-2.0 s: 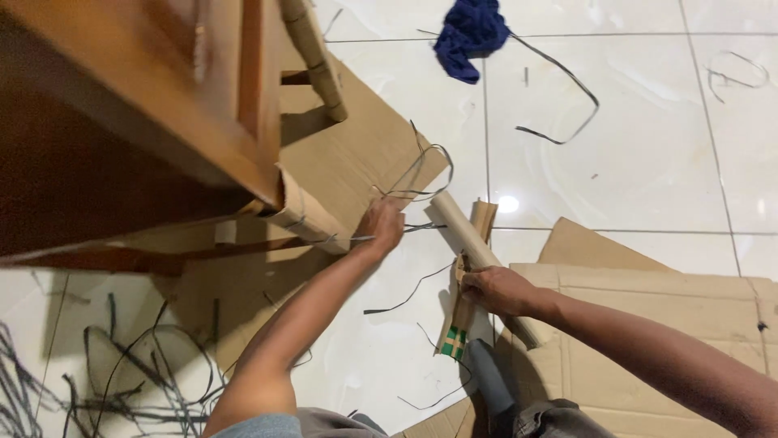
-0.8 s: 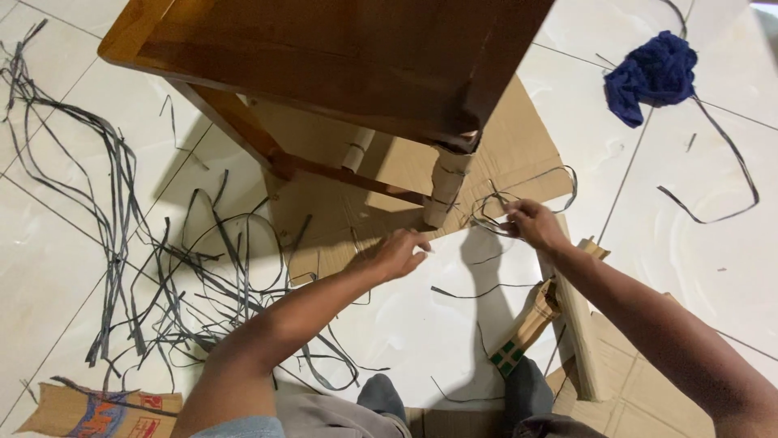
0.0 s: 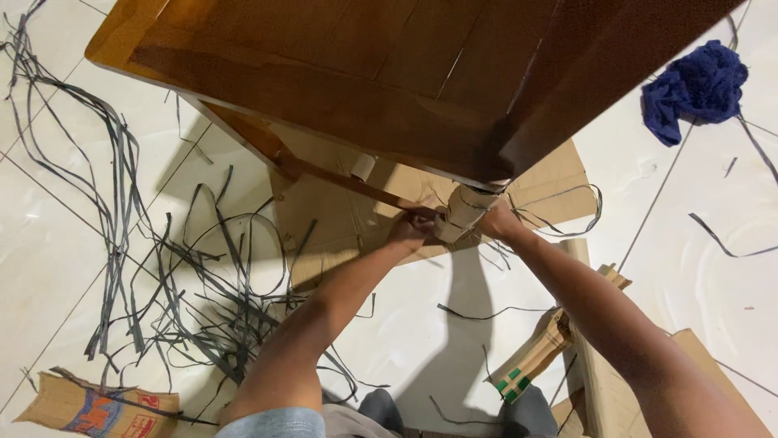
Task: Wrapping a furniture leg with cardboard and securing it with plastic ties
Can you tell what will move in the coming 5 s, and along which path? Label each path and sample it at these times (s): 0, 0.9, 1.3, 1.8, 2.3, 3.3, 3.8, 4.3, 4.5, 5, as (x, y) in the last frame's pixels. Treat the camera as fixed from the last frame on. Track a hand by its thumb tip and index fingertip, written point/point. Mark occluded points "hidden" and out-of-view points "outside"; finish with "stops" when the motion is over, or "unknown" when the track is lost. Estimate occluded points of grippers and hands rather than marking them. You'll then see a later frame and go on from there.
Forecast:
left hand: (430, 207)/(432, 205) (423, 221)/(418, 229) (413, 231)/(407, 234) (429, 237)/(428, 241) (449, 226)/(445, 228) (448, 241)/(450, 239) (449, 254)/(451, 237) (449, 243)/(449, 232) (449, 236)/(451, 236) (449, 236)/(449, 234)
right hand: (461, 211)/(461, 211) (457, 214)/(459, 214) (467, 222)/(470, 221) (468, 249)/(466, 248) (459, 251)/(456, 250) (460, 239)/(458, 237) (452, 230)/(453, 225) (457, 233)/(458, 232) (461, 235)/(460, 235) (462, 233)/(455, 229)

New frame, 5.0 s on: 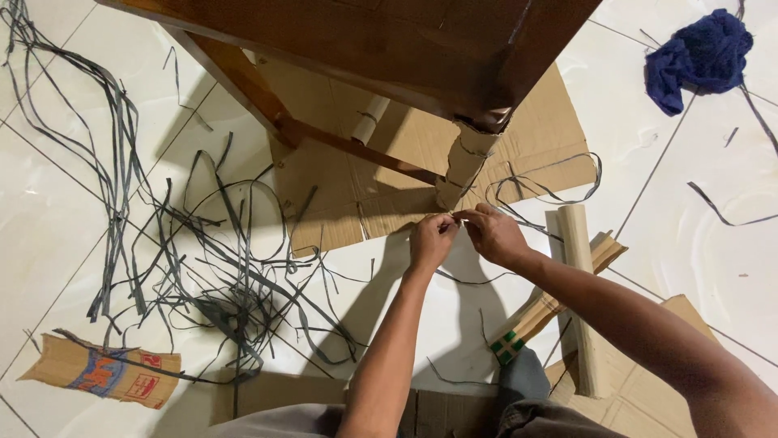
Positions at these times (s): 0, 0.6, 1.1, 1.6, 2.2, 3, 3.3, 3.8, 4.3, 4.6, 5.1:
short plastic tie: (456, 217) (451, 214) (451, 215) (455, 214) (452, 219) (455, 202) (454, 202) (459, 199) (461, 197) (463, 201) (464, 221)
left hand: (455, 229)/(454, 227) (446, 216)/(444, 219) (441, 211)/(445, 216) (453, 217)/(451, 216) (448, 229)/(448, 225) (426, 216)/(425, 218) (426, 213)/(423, 219) (442, 229)/(453, 218) (440, 219)/(445, 214) (444, 218)/(442, 211) (463, 223)/(464, 219)
right hand: (469, 225)/(461, 221) (459, 221)/(456, 220) (459, 221)/(458, 221) (459, 220)/(457, 218) (465, 227)/(462, 223) (474, 207)/(476, 204) (486, 209)/(476, 197) (487, 206)/(481, 191) (489, 210)/(480, 199) (486, 211)/(480, 208) (474, 235)/(474, 235)

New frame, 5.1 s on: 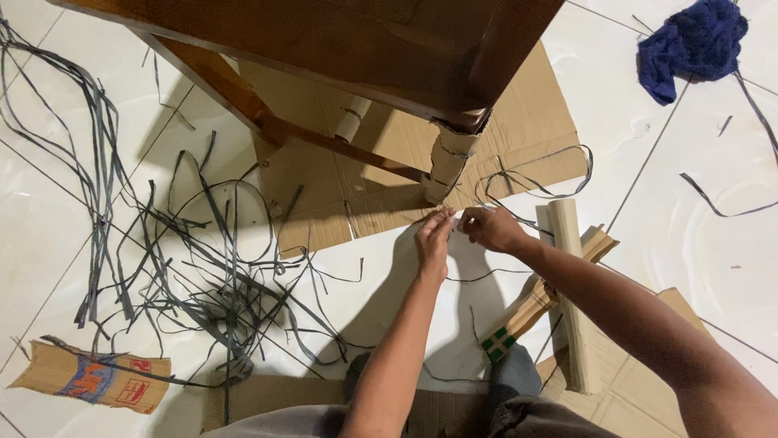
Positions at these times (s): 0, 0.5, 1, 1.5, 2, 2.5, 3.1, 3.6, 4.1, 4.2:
left hand: (453, 219)/(454, 215) (449, 227)/(451, 221) (452, 238)/(453, 227) (438, 226)/(445, 220) (437, 210)/(439, 212) (443, 210)/(438, 209) (444, 209)/(442, 209) (446, 213)/(442, 212) stops
right hand: (465, 231)/(465, 231) (452, 211)/(456, 213) (451, 214)/(454, 211) (451, 213)/(453, 215) (451, 213)/(451, 212) (454, 215)/(454, 213) (454, 212)/(455, 208) (452, 214)/(455, 217) stops

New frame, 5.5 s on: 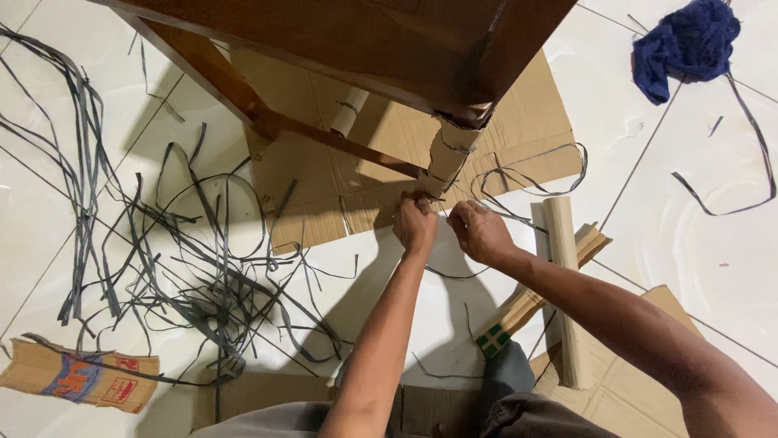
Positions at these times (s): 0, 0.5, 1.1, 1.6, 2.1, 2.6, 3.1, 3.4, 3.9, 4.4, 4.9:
wooden chair: (334, 46) (334, 46) (334, 46) (344, 18) (347, 16) outside outside outside (433, 3) (441, 22) (435, 28)
short plastic tie: (438, 203) (438, 203) (434, 193) (448, 194) (437, 196) (466, 171) (499, 149) (511, 152) (540, 158) (543, 153) (544, 149)
large flat cardboard sheet: (399, 134) (399, 134) (399, 134) (399, 134) (404, 127) (397, 114) (429, 97) (434, 104) (441, 127) (431, 132) (426, 133)
left hand: (421, 203)/(425, 205) (423, 202)/(423, 203) (311, 118)/(312, 123) outside outside outside outside outside (266, 83)/(249, 13) (239, 42)/(262, 45) (249, 54)/(266, 69)
right hand: (455, 221)/(457, 223) (458, 229)/(458, 229) (472, 195)/(475, 193) (508, 94)/outside (508, 61)/(533, 4) outside outside outside outside outside outside

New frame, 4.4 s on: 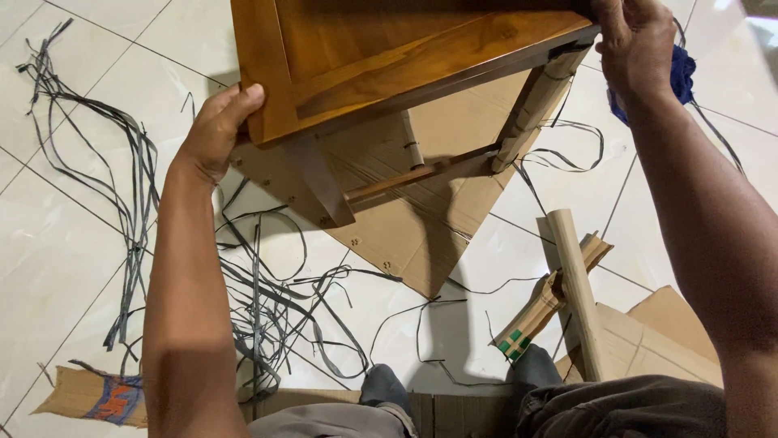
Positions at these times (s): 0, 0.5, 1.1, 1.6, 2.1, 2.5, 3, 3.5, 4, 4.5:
wooden chair: (407, 71) (404, 75) (394, 80) (366, 107) stops
rolled cardboard tube: (579, 296) (579, 296) (579, 296) (579, 296) (579, 296) (564, 292) (513, 235) (458, 224) (446, 226) (461, 233)
large flat cardboard sheet: (407, 152) (403, 154) (379, 162) stops
left hand: (256, 92)/(271, 94) (263, 101)/(275, 112) (285, 179)/(279, 168) (333, 241)/(335, 240) (388, 268)/(389, 266) (440, 273)/(438, 274) (432, 271)/(434, 272) (433, 242)/(443, 213) (413, 254)/(409, 250) (413, 232)/(418, 215)
right hand: outside/(592, 0) outside/(599, 2) (568, 65)/(601, 30) (473, 187)/(479, 166) (553, 242)/(555, 236) (547, 286)/(562, 280) (513, 243)/(512, 233) (452, 253)/(443, 231) (473, 216)/(474, 218) (451, 253)/(453, 246)

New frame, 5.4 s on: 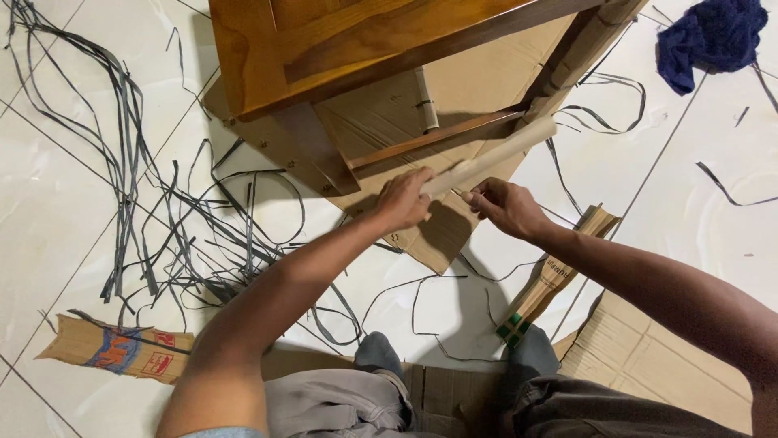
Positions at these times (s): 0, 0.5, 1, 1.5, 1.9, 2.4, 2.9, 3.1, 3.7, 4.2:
rolled cardboard tube: (468, 170) (447, 151) (443, 145) (442, 144) (443, 142) (437, 146) (439, 150) stops
left hand: (426, 197)/(433, 183) (416, 165)/(428, 154) (410, 166)/(418, 145) (407, 170)/(408, 145) (409, 172)/(411, 152) (413, 178)/(408, 147) (408, 177)/(409, 149) (405, 177)/(403, 157) (398, 184)/(396, 162) (404, 183)/(396, 172)
right hand: (467, 197)/(476, 199) (483, 165)/(482, 139) (479, 151)/(475, 135) (477, 151)/(477, 138) (475, 149)/(475, 135) (477, 153)/(471, 128) (481, 152)/(477, 134) (483, 149)/(482, 142) (480, 146)/(484, 143) (483, 152)/(484, 145)

